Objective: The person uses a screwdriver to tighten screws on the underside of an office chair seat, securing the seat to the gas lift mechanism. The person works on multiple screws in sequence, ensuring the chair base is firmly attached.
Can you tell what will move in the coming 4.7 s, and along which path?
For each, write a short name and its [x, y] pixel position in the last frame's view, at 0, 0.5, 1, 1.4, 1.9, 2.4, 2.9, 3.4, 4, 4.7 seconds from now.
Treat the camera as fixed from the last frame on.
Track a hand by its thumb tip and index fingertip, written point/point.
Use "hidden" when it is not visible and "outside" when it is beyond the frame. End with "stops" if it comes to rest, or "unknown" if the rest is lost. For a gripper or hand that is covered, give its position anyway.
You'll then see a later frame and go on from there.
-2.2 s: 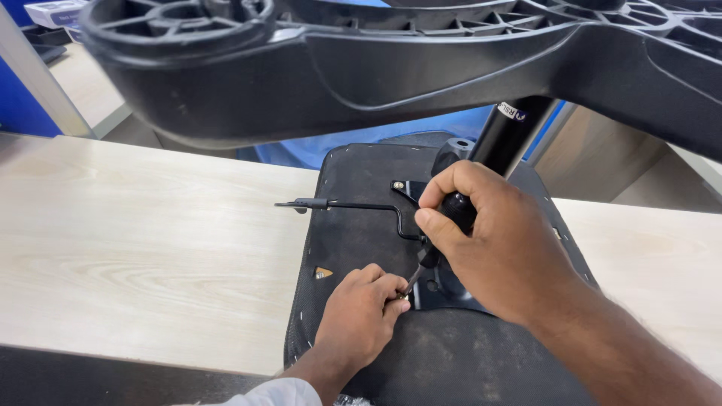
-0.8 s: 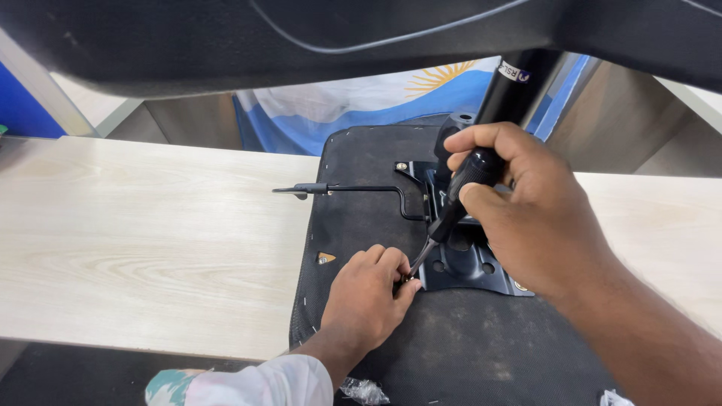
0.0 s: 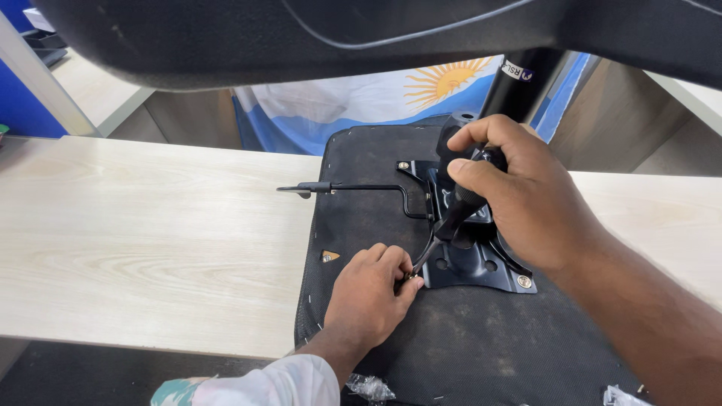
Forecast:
black-handled screwdriver: [458, 211] [452, 217] [444, 206] [447, 207] [468, 212] [458, 211] [453, 210] [445, 210] [447, 213] [444, 206]
left hand: [421, 283]/[405, 278] [421, 281]/[406, 271] [417, 278]/[411, 271] [415, 275]/[419, 263] [414, 275]/[418, 267] [418, 277]/[416, 267] [414, 282]/[409, 272] [412, 280]/[407, 272] [415, 276]/[413, 272] [417, 276]/[413, 271]
right hand: [455, 164]/[452, 151] [435, 172]/[431, 177] [426, 166]/[435, 175] [443, 198]/[423, 193] [455, 167]/[488, 200] [462, 203]/[463, 188] [459, 214]/[442, 194] [435, 177]/[423, 164] [424, 175]/[433, 175] [432, 191]/[438, 183]

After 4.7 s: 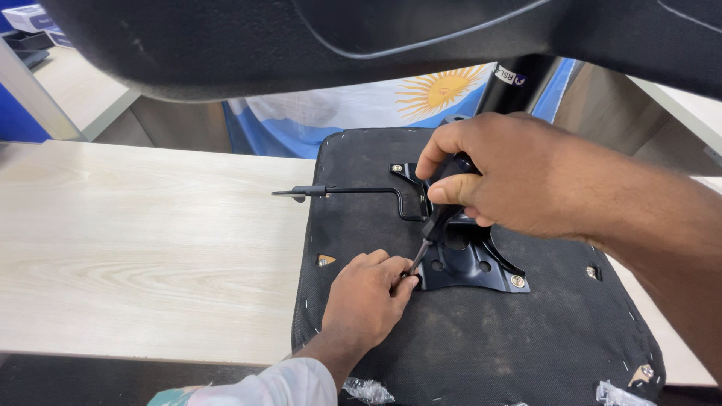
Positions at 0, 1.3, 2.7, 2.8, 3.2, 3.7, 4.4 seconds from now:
right hand: [431, 195]/[435, 186] [442, 202]/[445, 196] [430, 170]/[452, 149] [429, 172]/[452, 148] [430, 181]/[419, 162] [445, 163]/[425, 157] [457, 159]/[461, 144]

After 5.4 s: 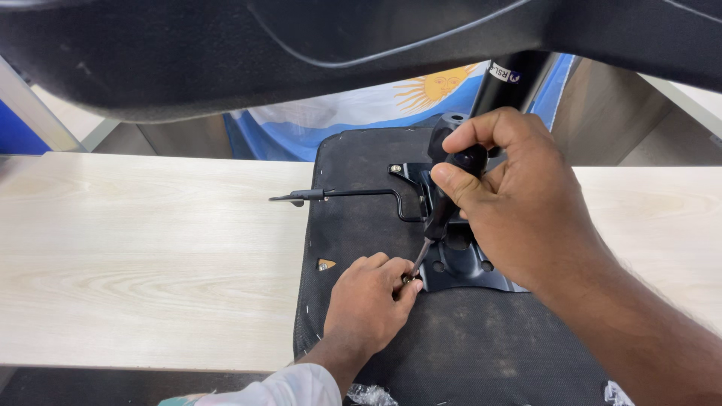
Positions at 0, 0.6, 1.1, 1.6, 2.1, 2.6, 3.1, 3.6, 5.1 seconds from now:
black-handled screwdriver: [446, 205] [440, 200] [438, 205] [446, 209] [456, 220] [450, 227] [446, 220] [450, 222] [453, 209]
right hand: [441, 174]/[455, 149] [455, 169]/[439, 144] [473, 170]/[435, 154] [497, 151]/[470, 153] [442, 163]/[443, 124] [431, 189]/[446, 157] [442, 179]/[420, 177] [437, 168]/[458, 85] [452, 157]/[456, 132]

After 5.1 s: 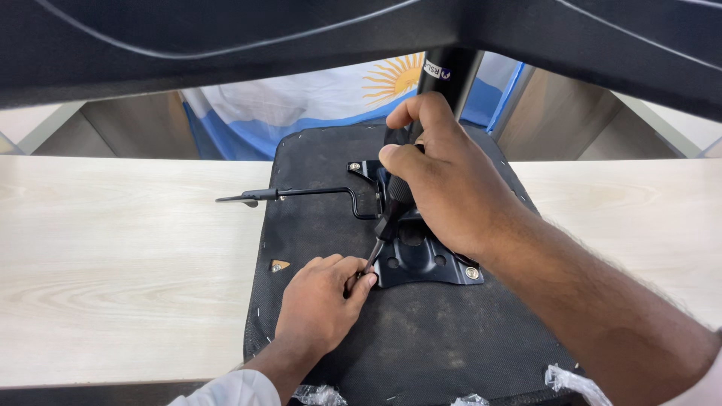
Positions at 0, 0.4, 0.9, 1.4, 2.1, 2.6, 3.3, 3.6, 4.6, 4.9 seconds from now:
black-handled screwdriver: [395, 206] [376, 203] [385, 212] [381, 210] [371, 226] [374, 232] [380, 216] [377, 218] [386, 224] [388, 220]
right hand: [389, 155]/[397, 131] [369, 150]/[373, 129] [384, 150]/[372, 138] [362, 161]/[367, 148] [351, 193]/[367, 175] [357, 212]/[382, 197] [391, 203]/[378, 186] [382, 210]/[370, 205] [382, 209]/[371, 183] [385, 205]/[388, 185]

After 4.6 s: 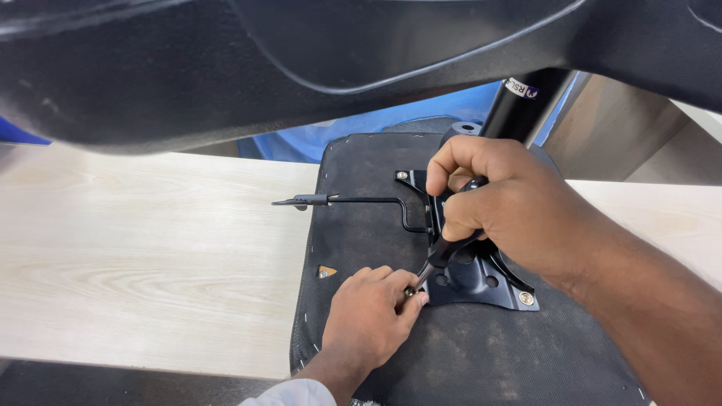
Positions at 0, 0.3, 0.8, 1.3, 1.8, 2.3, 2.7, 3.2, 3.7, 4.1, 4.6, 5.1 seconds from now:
black-handled screwdriver: [450, 242] [452, 237] [451, 232] [431, 226] [431, 221] [414, 236] [413, 292] [450, 296] [584, 327] [645, 373] outside [691, 381]
brass bolt with washer: [410, 291] [408, 291] [408, 291] [408, 291] [407, 292] [403, 297] [392, 304] [405, 306] [408, 309] hidden hidden hidden
left hand: [424, 296]/[412, 293] [421, 297]/[410, 297] [422, 291]/[418, 290] [419, 291]/[414, 287] [422, 296]/[410, 297] [424, 299]/[410, 302] [422, 302]/[409, 303] [419, 309]/[405, 309] [417, 309]/[403, 308] [410, 301]/[396, 297] [403, 321]/[385, 311] [427, 353]/[415, 342]
right hand: [447, 226]/[435, 197] [449, 221]/[454, 200] [428, 160]/[449, 201] [401, 187]/[442, 169] [435, 182]/[440, 157] [450, 199]/[411, 187] [437, 212]/[426, 262] [513, 207]/[495, 264] [654, 235]/[627, 281] [699, 295]/[678, 348] outside [700, 293]/[702, 342]

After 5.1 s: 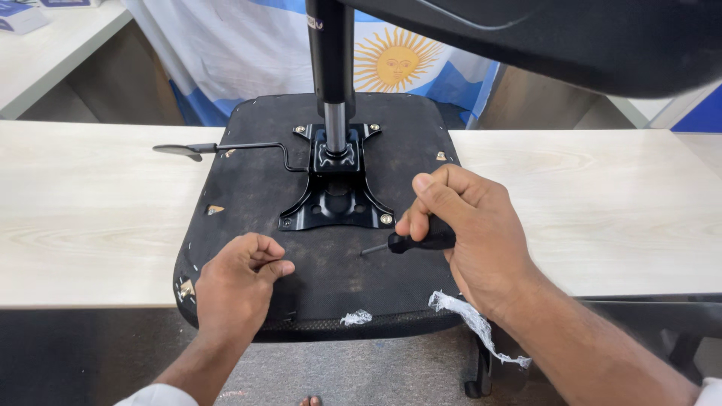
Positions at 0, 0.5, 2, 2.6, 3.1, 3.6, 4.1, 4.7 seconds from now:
black-handled screwdriver: [414, 239] [385, 226] [393, 161] [425, 161] [429, 160] [421, 153] stops
left hand: [287, 265]/[278, 258] [281, 239]/[271, 238] [347, 245]/[361, 222] [391, 224]/[389, 219] [397, 218]/[394, 220] stops
right hand: [422, 175]/[421, 210] [385, 175]/[380, 202] [391, 136]/[413, 124] [426, 136]/[450, 120] [419, 139]/[446, 139] [410, 133]/[435, 141] [415, 126]/[440, 136] [420, 139]/[467, 151]

